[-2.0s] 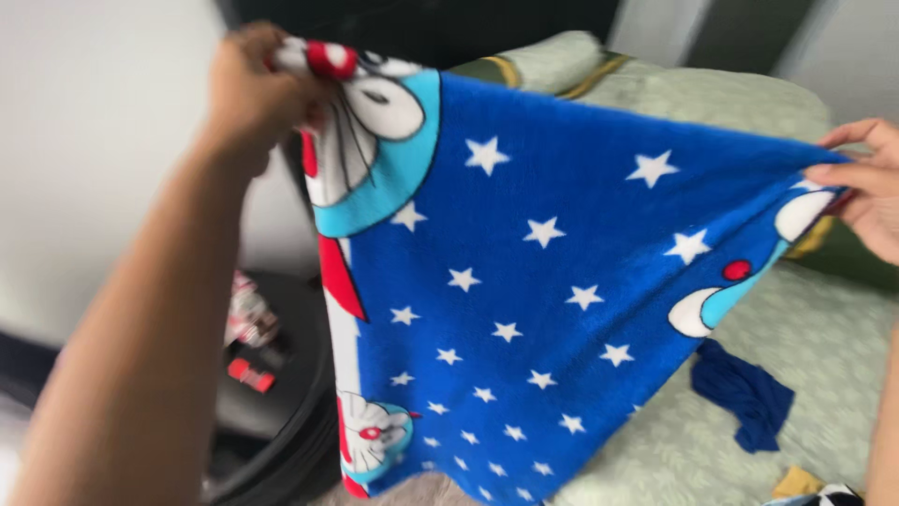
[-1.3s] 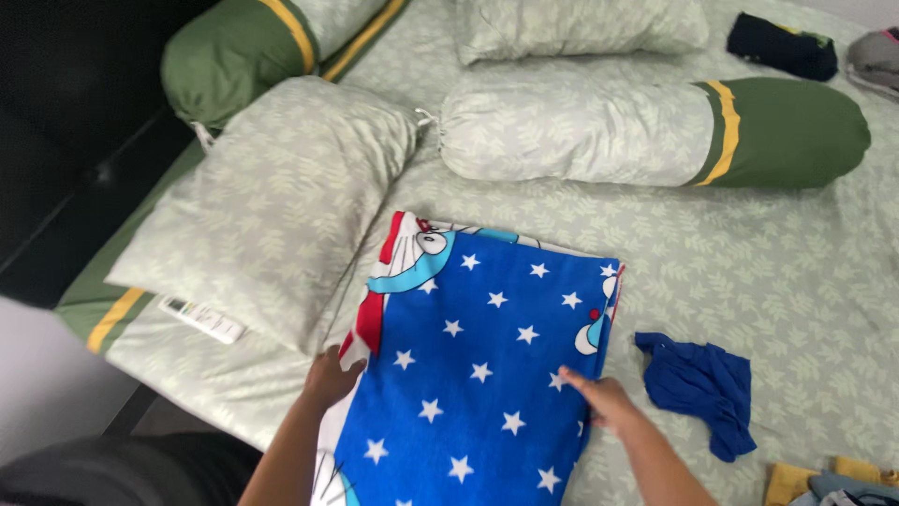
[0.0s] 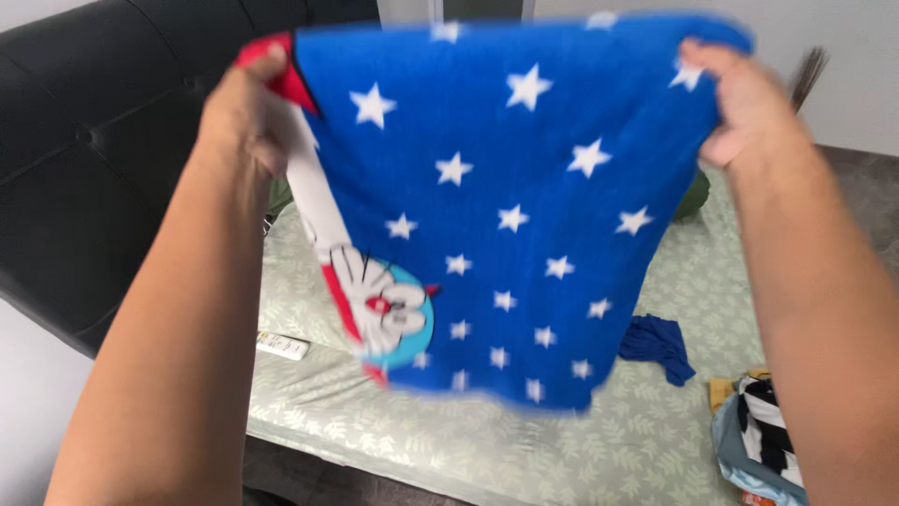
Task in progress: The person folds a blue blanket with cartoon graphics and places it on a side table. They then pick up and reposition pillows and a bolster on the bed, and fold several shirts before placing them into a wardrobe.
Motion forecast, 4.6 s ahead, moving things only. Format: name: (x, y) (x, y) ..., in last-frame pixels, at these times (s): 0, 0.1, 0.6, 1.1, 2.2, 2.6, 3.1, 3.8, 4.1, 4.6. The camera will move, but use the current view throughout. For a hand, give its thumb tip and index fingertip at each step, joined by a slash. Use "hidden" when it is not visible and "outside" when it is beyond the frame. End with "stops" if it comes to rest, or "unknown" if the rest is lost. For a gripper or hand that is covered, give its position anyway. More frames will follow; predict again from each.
blue star cartoon blanket: (492, 211) (513, 180) (489, 398) (481, 332) (473, 325) (285, 375) outside outside stops
clear cup of small bottles: outside outside outside outside outside outside outside outside outside (270, 373)
left hand: (279, 43)/(303, 55) (266, 31)/(294, 37) (354, 417)/(350, 421) (411, 285)/(399, 278) (367, 320)/(365, 331) (45, 493)/(68, 501) outside outside outside (189, 470)/(196, 461)
right hand: (685, 46)/(668, 44) (731, 27)/(708, 23) (623, 423)/(621, 422) (573, 276)/(596, 269) (512, 282)/(514, 293) (299, 300)/(307, 305) outside outside outside (298, 361)/(295, 362)

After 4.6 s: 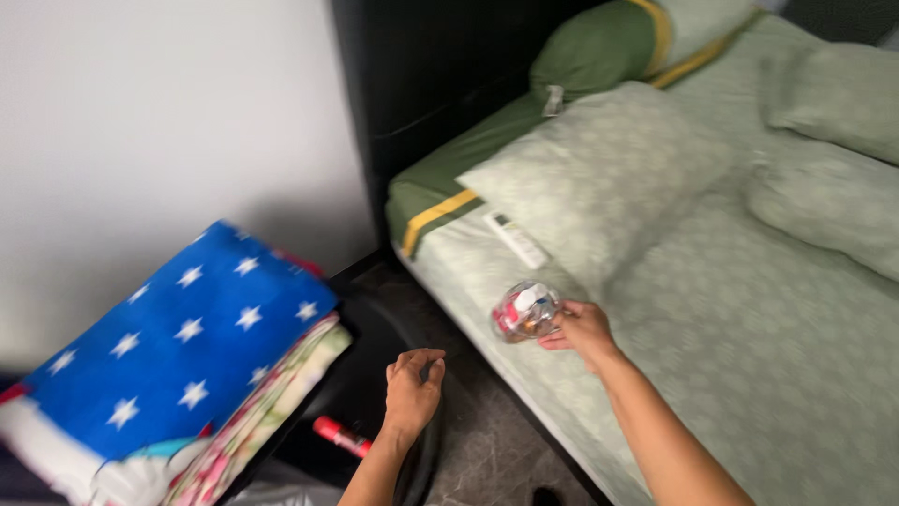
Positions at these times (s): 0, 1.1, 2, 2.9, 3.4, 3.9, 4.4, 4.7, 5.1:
clear cup of small bottles: (527, 312) (642, 323) (642, 323) (642, 323) hidden hidden hidden hidden hidden
red tube: (343, 437) (343, 437) (343, 437) (336, 463) (312, 444) outside outside outside outside
dark blue cloth: outside outside (659, 366) (392, 408) (363, 328) (374, 447) outside outside outside
left hand: (440, 364)/(443, 356) (791, 399)/(790, 397) (629, 379)/(630, 373) (359, 466)/(313, 468) (333, 459)/(305, 427) outside outside outside outside
right hand: (552, 315)/(544, 310) (873, 417)/(896, 408) (687, 379)/(693, 372) (379, 428)/(361, 402) (320, 340)/(318, 320) (366, 489)/(342, 464) outside outside outside

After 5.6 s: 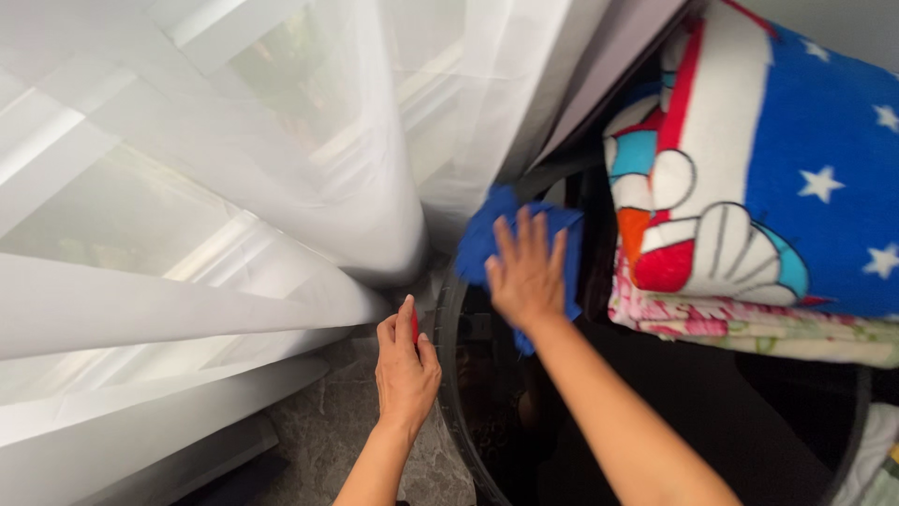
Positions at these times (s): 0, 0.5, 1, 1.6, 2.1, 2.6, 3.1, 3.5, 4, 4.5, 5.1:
blue star cartoon blanket: (780, 176) (780, 176) (780, 176) (709, 136) (648, 181) (672, 226) (626, 206) stops
folded floral blanket: (751, 326) (751, 326) (751, 326) (706, 248) (652, 295) (818, 358) stops
red tube: (413, 329) (521, 352) (620, 283) (606, 285) (541, 310) (614, 355) outside (780, 83) (731, 69) (772, 66) outside
dark blue cloth: (517, 256) (576, 415) (758, 324) (802, 286) (786, 352) (863, 431) (880, 211) (823, 108) (649, 66) (851, 143) (825, 352)
left hand: (422, 336)/(407, 294) (510, 355)/(500, 307) (615, 285)/(589, 269) (597, 250)/(580, 247) (535, 266)/(505, 265) (591, 295)/(580, 263) (851, 103)/(828, 44) (733, 115)/(697, 90) (690, 114)/(660, 85) (725, 101)/(693, 69) (885, 291)/(866, 239)
right hand: (490, 260)/(502, 217) (539, 443)/(537, 398) (728, 322)/(748, 293) (815, 232)/(808, 231) (762, 294)/(774, 290) (849, 396)/(846, 377) (847, 242)/(868, 205) (782, 161)/(797, 120) (636, 116)/(619, 93) (824, 166)/(848, 143) (760, 352)/(783, 333)

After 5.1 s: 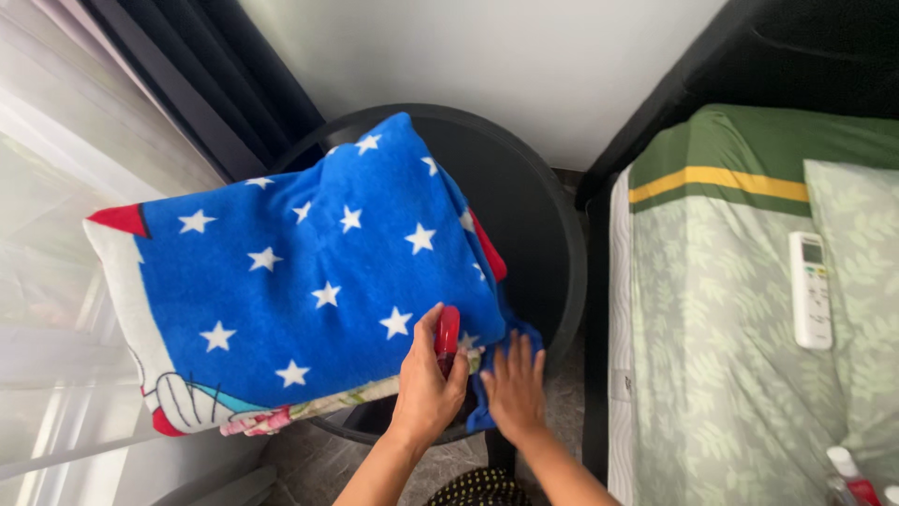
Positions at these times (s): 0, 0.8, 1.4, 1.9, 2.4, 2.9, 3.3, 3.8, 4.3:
clear cup of small bottles: (857, 485) (857, 485) outside outside (715, 382) (565, 286) (548, 272) (548, 266) (562, 265)
red tube: (447, 342) (639, 439) outside (839, 497) (746, 367) (581, 277) (569, 260) (567, 262) (562, 263)
dark blue cloth: (508, 368) (713, 505) outside stops
white remote control: (811, 290) (811, 290) (811, 290) (811, 290) (811, 290) (811, 290) (811, 290) (811, 290) (813, 332)
left hand: (460, 347)/(434, 300) (649, 435)/(651, 401) outside (842, 493)/(828, 475) (761, 384)/(736, 361) (592, 291)/(577, 268) (572, 273)/(566, 254) (568, 276)/(564, 255) (576, 275)/(564, 236)
right hand: (484, 373)/(501, 344) outside/(710, 483) outside outside (704, 424)/(764, 359) (549, 309)/(579, 267) (527, 291)/(564, 252) (532, 303)/(568, 246) (765, 335)/(802, 328)

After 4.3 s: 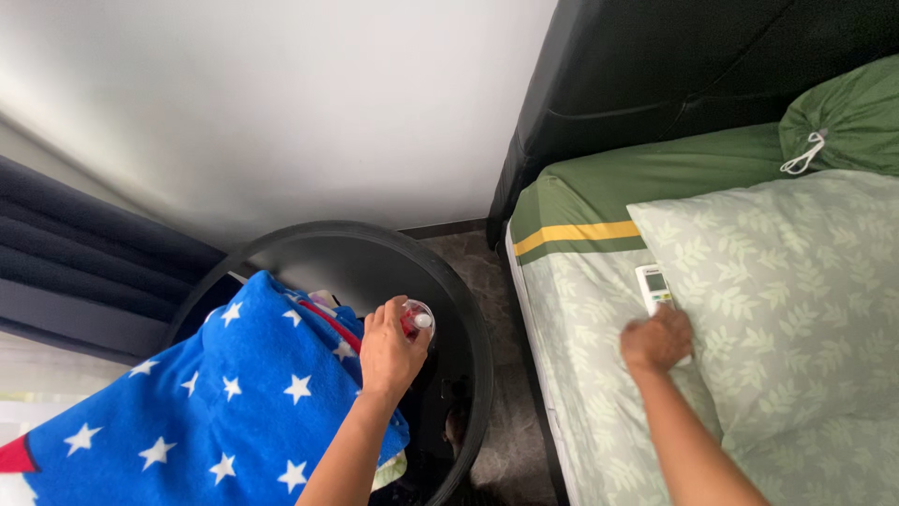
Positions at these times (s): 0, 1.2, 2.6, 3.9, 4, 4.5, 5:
red tube: (409, 323) (376, 326) hidden hidden hidden hidden hidden
white remote control: (662, 309) (415, 379) hidden hidden hidden hidden hidden
leaf-print pillow: (787, 295) (787, 295) (795, 326) outside outside hidden hidden
left hand: (425, 330)/(404, 299) (374, 333)/(369, 323) (712, 318)/(711, 295) outside outside outside unknown
right hand: (635, 320)/(660, 306) (447, 388)/(430, 361) (787, 394)/(818, 436) outside unknown

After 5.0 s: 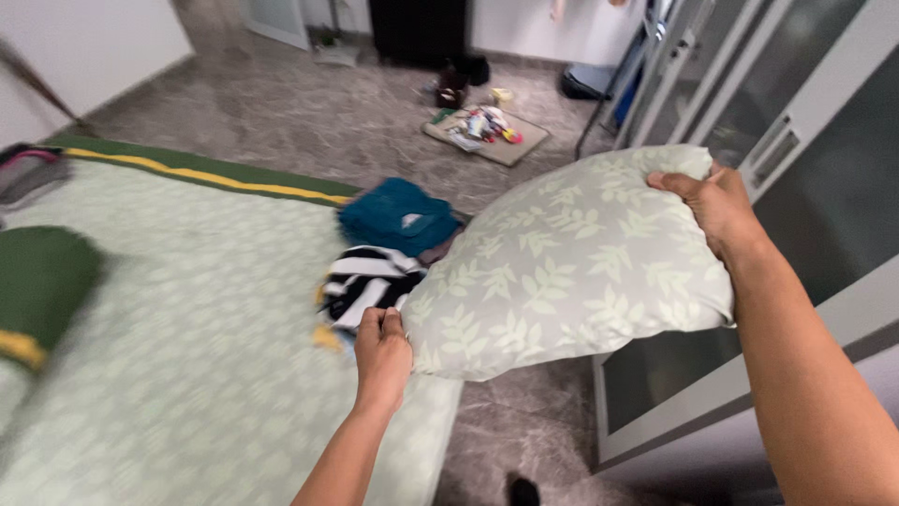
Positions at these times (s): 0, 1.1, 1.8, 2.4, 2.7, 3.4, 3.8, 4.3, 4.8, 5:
leaf-print pillow: (569, 267) (528, 332) (586, 345) (573, 341) stops
leaf-print bolster with green end: (28, 330) (28, 330) (28, 330) (28, 330) (28, 330) outside outside (13, 426) (409, 242) (460, 154)
left hand: (392, 313)/(402, 327) (539, 328)/(545, 342) (543, 353)/(545, 358) (315, 353)/(322, 356) outside outside outside (62, 449)/(131, 448) (282, 283)/(301, 272) (336, 189)/(342, 182)
right hand: (654, 181)/(665, 179) (550, 320)/(562, 317) (625, 378)/(631, 362) (347, 320)/(336, 302) (123, 432)/(113, 420) outside outside (109, 349)/(116, 343) (458, 178)/(457, 170) (557, 90)/(558, 80)

